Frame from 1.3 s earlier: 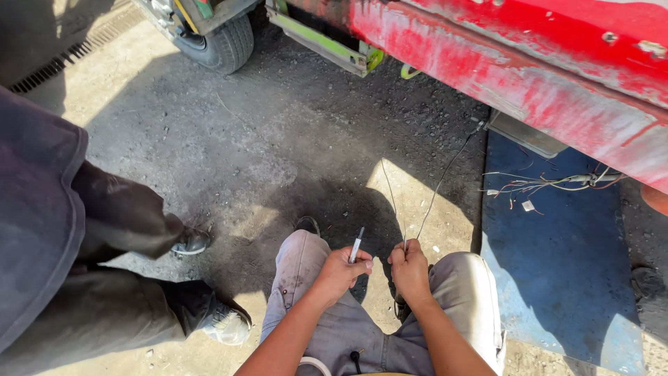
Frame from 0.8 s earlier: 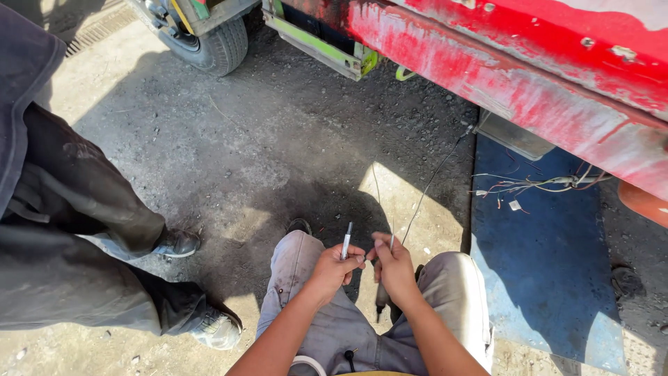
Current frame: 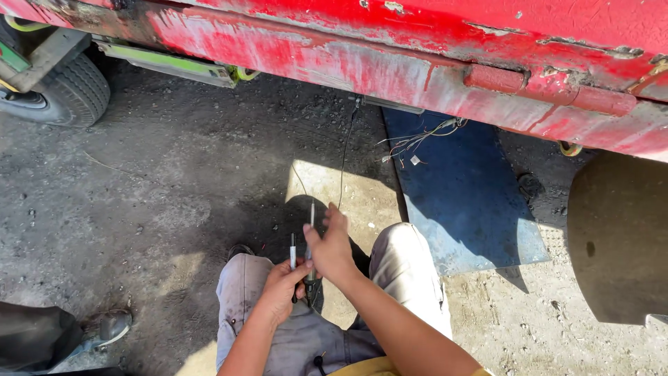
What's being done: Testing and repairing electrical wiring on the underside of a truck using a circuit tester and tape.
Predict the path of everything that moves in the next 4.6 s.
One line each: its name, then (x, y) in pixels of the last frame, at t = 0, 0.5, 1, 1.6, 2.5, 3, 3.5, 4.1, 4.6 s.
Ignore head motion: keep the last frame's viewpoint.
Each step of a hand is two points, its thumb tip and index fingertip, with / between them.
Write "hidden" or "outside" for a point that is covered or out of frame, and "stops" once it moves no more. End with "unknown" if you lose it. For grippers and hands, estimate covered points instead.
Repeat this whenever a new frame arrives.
circuit tester probe with black lead and clip: (310, 256) (299, 243) (282, 234) (287, 237) (276, 240) (267, 238) (275, 234) (280, 235) (283, 244)
white marker pen with black tip: (293, 257) (282, 249) (265, 241) (268, 242) (258, 247) (250, 248) (259, 242) (265, 243) (269, 252)
white tape roll: outside outside (418, 224) (541, 166) (552, 167) (552, 167) hidden hidden hidden
left hand: (309, 265)/(309, 267) (295, 251)/(300, 254) (280, 245)/(288, 247) (283, 245)/(291, 247) (274, 250)/(282, 250) (264, 248)/(273, 248) (272, 245)/(281, 246) (278, 245)/(283, 248) (287, 254)/(290, 260)
right hand: (309, 229)/(324, 213) outside/(294, 373) (435, 240)/(425, 238) (549, 190)/(561, 173) (534, 210)/(546, 180) (358, 168)/(355, 166) (365, 103)/(361, 114) (344, 145)/(338, 149) (313, 246)/(313, 253)

